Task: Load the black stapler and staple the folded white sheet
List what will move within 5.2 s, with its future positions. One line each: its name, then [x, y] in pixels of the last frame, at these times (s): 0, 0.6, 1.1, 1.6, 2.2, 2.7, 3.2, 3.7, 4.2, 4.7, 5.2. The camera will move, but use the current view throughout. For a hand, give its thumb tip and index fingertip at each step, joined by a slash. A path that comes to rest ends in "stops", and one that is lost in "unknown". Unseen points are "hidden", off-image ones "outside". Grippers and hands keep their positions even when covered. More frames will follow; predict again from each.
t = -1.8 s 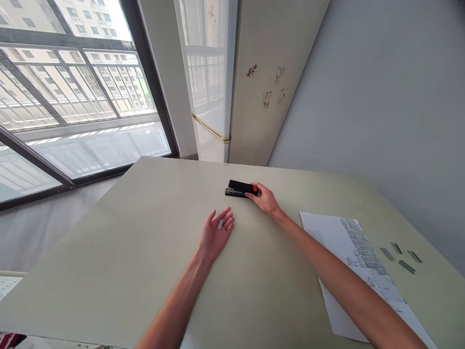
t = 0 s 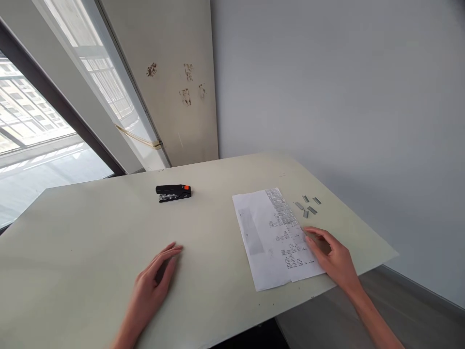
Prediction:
black stapler: [174, 192] [174, 192] [174, 192] [174, 192] [174, 192] [174, 192] [174, 192] [174, 192] [174, 192] [172, 197] [197, 194]
folded white sheet with writing: [273, 236] [273, 236] [273, 236] [274, 238] [203, 260] [174, 272] [170, 284] stops
bunch of staple strips: [307, 206] [307, 206] [307, 206] [307, 206] [307, 206] [307, 206] [310, 206] [267, 202] [199, 196] [197, 203] [197, 203]
left hand: [175, 262]/[181, 252] [170, 261]/[170, 267] [163, 261]/[174, 265] [164, 260]/[172, 264] [176, 268]/[180, 252] [151, 278]/[161, 256] [156, 267]/[152, 243] [156, 265]/[154, 244] [157, 276]/[156, 253] stops
right hand: [310, 239]/[306, 230] [307, 244]/[303, 232] [305, 246]/[300, 231] [299, 250]/[295, 229] [233, 275]/[230, 246] [282, 259]/[279, 240] [299, 214]/[318, 197] [263, 204]/[261, 200] [201, 193]/[195, 195] [176, 199]/[177, 189] [198, 198]/[199, 191]

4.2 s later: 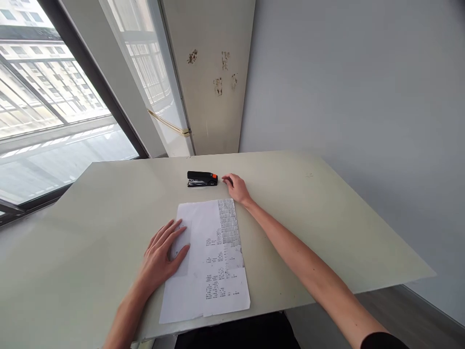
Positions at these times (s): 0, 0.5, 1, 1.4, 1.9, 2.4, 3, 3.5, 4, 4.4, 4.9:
black stapler: [202, 178] [201, 180] [230, 179] [291, 213] [274, 230] [275, 229] [275, 229] [278, 230] stops
single staple strip: hidden hidden hidden hidden hidden hidden hidden hidden hidden [245, 200] [243, 229]
left hand: [187, 246]/[186, 227] [186, 245]/[184, 228] [185, 248]/[184, 228] [185, 245]/[185, 225] [186, 262]/[183, 233] [192, 267]/[197, 252] [262, 234]/[260, 229] [250, 240]/[246, 233] [237, 188]/[234, 186] [245, 201]/[242, 203] [245, 231]/[247, 227]
right hand: [226, 179]/[220, 180] [204, 182]/[204, 173] [230, 183]/[230, 176] [291, 217]/[293, 210] [275, 235]/[270, 225] [291, 216]/[283, 215] [285, 222]/[279, 219] [278, 234]/[276, 226] stops

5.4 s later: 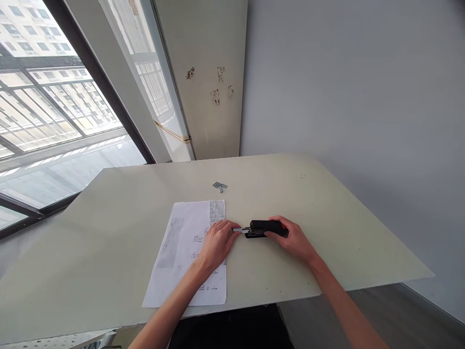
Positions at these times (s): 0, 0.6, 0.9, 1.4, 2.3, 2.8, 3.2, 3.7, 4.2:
black stapler: [267, 229] [266, 229] [266, 235] [266, 235] [254, 250] [253, 250] [247, 251] [240, 252] [238, 252]
folded white sheet with writing: [191, 250] [191, 250] [191, 250] [191, 250] [186, 264] [197, 268] [202, 265] stops
single staple strip: [237, 230] [240, 234] [248, 240] hidden hidden hidden hidden hidden hidden
left hand: [239, 230]/[241, 230] [237, 240]/[237, 236] [250, 248]/[245, 241] [256, 246]/[249, 231] [198, 308]/[213, 283] [228, 337]/[231, 290] [227, 299]/[236, 265] [233, 299]/[239, 261] [233, 301]/[240, 264]
right hand: [266, 231]/[267, 224] [266, 233]/[267, 226] [266, 238]/[267, 232] [266, 239]/[267, 231] [253, 256]/[255, 247] [252, 256]/[251, 244] [234, 223]/[233, 221] [223, 223]/[222, 220] [219, 225]/[223, 221]

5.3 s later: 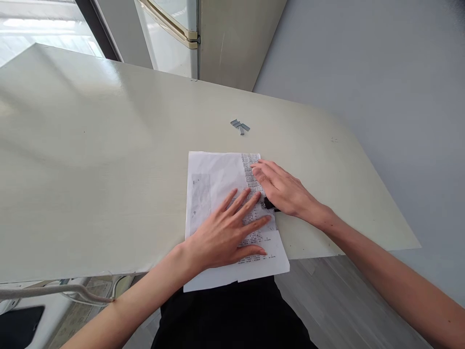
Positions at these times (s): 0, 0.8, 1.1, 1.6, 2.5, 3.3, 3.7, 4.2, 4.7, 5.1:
black stapler: [271, 205] [268, 202] [290, 197] [294, 203] [313, 207] [306, 204] [308, 203] [299, 198] stops
folded white sheet with writing: hidden [230, 220] [230, 220] [222, 219] [214, 210] [205, 212] [206, 214] [207, 208] [207, 209] [211, 212]
right hand: [256, 170]/[248, 169] [253, 171]/[247, 168] [246, 178]/[243, 167] [291, 177]/[271, 177] [306, 206]/[296, 194] [300, 204]/[292, 193] [301, 204]/[293, 192] [295, 208]/[292, 191] [293, 207]/[288, 179] [383, 173]/[392, 142]

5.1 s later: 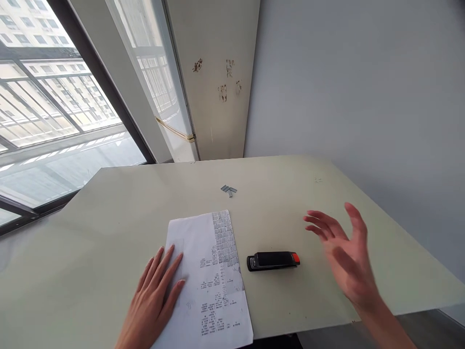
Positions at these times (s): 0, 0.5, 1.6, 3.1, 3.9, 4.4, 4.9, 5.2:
black stapler: [273, 261] [274, 260] [341, 225] [247, 234] stops
folded white sheet with writing: [203, 279] [208, 277] [330, 229] [334, 233] stops
left hand: [179, 280]/[182, 252] [189, 288]/[193, 257] [314, 262]/[311, 233] [209, 278]/[202, 249] [214, 239]/[217, 225] [213, 218]/[217, 218] stops
right hand: [328, 233]/[337, 198] [272, 264]/[269, 256] [343, 229]/[345, 224] [263, 222]/[253, 222] [267, 220]/[257, 220] stops

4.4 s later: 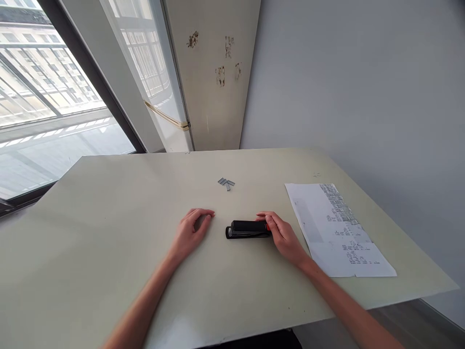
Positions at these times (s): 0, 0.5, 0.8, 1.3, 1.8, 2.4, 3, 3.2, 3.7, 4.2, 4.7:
black stapler: [248, 230] [248, 231] [248, 231] [249, 230] [249, 230] [250, 229] [251, 229] [251, 232] [250, 261] [251, 254] [251, 226]
single staple strip: hidden hidden hidden hidden hidden hidden [223, 232] [217, 236] [216, 235] [215, 233] [197, 236]
left hand: [210, 216]/[214, 215] [211, 218]/[216, 219] [211, 218]/[215, 219] [211, 219]/[216, 220] [219, 228]/[225, 228] [234, 234]/[233, 232] [224, 234]/[223, 231] [215, 238]/[214, 234] [211, 224]/[219, 219] [216, 224]/[217, 222] [209, 226]/[209, 211]
right hand: [268, 217]/[257, 218] [267, 218]/[257, 218] [267, 218]/[257, 220] [269, 218]/[258, 219] [269, 218]/[259, 216] [267, 221]/[256, 221] [258, 230]/[254, 224] [255, 237]/[253, 228] [271, 267]/[250, 269] [267, 262]/[246, 268] [257, 236]/[258, 227]

